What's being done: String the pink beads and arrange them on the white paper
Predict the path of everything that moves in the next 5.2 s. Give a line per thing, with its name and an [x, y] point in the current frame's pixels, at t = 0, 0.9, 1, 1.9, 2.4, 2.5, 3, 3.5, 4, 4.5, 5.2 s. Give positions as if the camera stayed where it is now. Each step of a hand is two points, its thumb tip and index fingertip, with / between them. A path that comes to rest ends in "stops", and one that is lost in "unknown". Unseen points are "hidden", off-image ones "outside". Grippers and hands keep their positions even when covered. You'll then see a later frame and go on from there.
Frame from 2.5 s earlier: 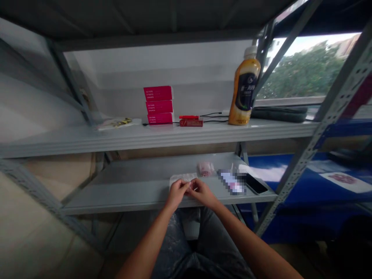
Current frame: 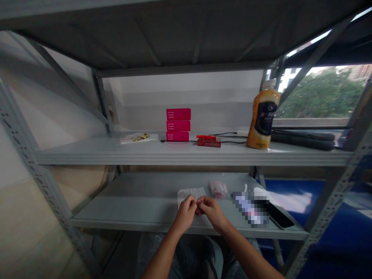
small clear plastic bead bag: [196, 204] [195, 200] [196, 197] [193, 200] [189, 197] [188, 197] [188, 197] [190, 200] [193, 203] [192, 201] [191, 199]
left hand: [196, 201]/[195, 207] [194, 203]/[194, 198] [195, 203]/[194, 189] [193, 198]/[196, 199] [190, 197]/[189, 192] [190, 201]/[190, 194] [189, 202]/[189, 198] [190, 206]/[190, 199] [190, 205]/[192, 201] [189, 206]/[191, 203] [188, 208]/[190, 200]
right hand: [196, 201]/[197, 204] [198, 203]/[200, 200] [197, 203]/[198, 201] [194, 199]/[193, 203] [192, 207]/[192, 194] [192, 212]/[193, 199] [187, 213]/[190, 191] stops

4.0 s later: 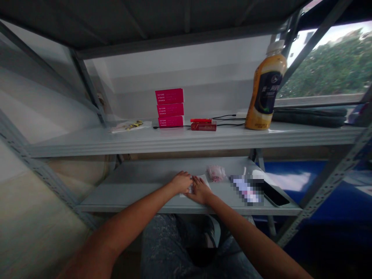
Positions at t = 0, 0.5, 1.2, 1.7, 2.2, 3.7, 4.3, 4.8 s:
small clear plastic bead bag: [191, 187] [191, 185] [190, 183] [187, 181] [181, 178] [187, 183] [185, 181] [189, 181]
left hand: [188, 189]/[190, 185] [188, 190]/[190, 187] [186, 191]/[189, 184] [187, 186]/[188, 182] [191, 173]/[189, 179] [184, 187]/[186, 181] [183, 184]/[182, 181] [186, 182]/[189, 180]

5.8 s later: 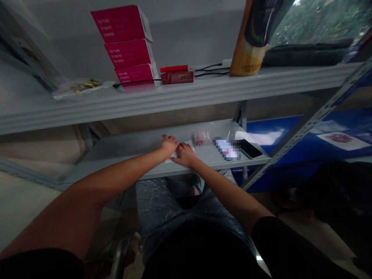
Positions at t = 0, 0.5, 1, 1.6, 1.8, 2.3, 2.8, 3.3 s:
right hand: [170, 159]/[177, 148] [175, 155]/[176, 149] [182, 148]/[180, 143] [201, 143]/[201, 142] [208, 147]/[207, 145] [216, 133]/[213, 133] [217, 145]/[215, 145] [185, 151]/[183, 151]

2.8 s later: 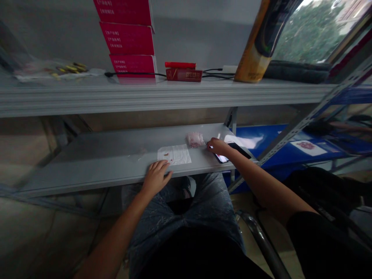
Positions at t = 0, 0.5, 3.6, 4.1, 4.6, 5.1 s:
right hand: [210, 148]/[208, 147] [179, 153]/[177, 153] unknown

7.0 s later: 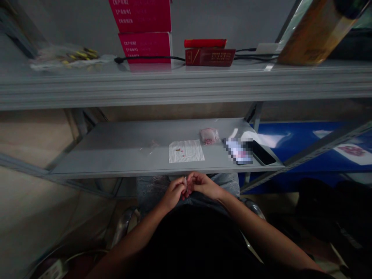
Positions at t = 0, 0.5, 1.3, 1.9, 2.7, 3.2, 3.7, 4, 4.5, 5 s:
small clear plastic bag of pink beads: [187, 185] [189, 182] [190, 184] [190, 158] [187, 147] [188, 149] [187, 150] [186, 151] [183, 154] [182, 153]
left hand: [187, 184]/[187, 190] [190, 180]/[188, 187] [190, 180]/[189, 186] [194, 164]/[192, 149] [190, 152]/[189, 142] [190, 153]/[189, 141] [188, 150]/[190, 143] [186, 154]/[187, 147] [186, 158]/[184, 145] [181, 157]/[178, 144]
right hand: [188, 188]/[188, 183] [189, 183]/[190, 179] [190, 183]/[191, 186] [193, 155]/[193, 156] [188, 144]/[188, 147] [190, 145]/[191, 149] [189, 147]/[188, 149] [190, 150]/[190, 152] [189, 156]/[187, 156] [190, 155]/[191, 154]

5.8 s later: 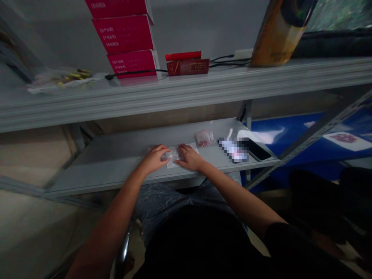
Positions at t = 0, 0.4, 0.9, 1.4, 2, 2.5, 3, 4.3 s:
small clear plastic bag of pink beads: [173, 154] [175, 153] [173, 149] [142, 152] [150, 151] stops
left hand: [168, 158]/[172, 152] [167, 154]/[174, 151] [168, 150]/[172, 147] [142, 153]/[141, 152] [149, 161]/[151, 155] [157, 163]/[153, 153] [155, 163]/[151, 154] [191, 179]/[190, 186]
right hand: [175, 161]/[176, 148] [174, 162]/[177, 149] [176, 159]/[177, 149] [175, 160]/[176, 150] [175, 162]/[175, 151] [181, 151]/[181, 141] unknown

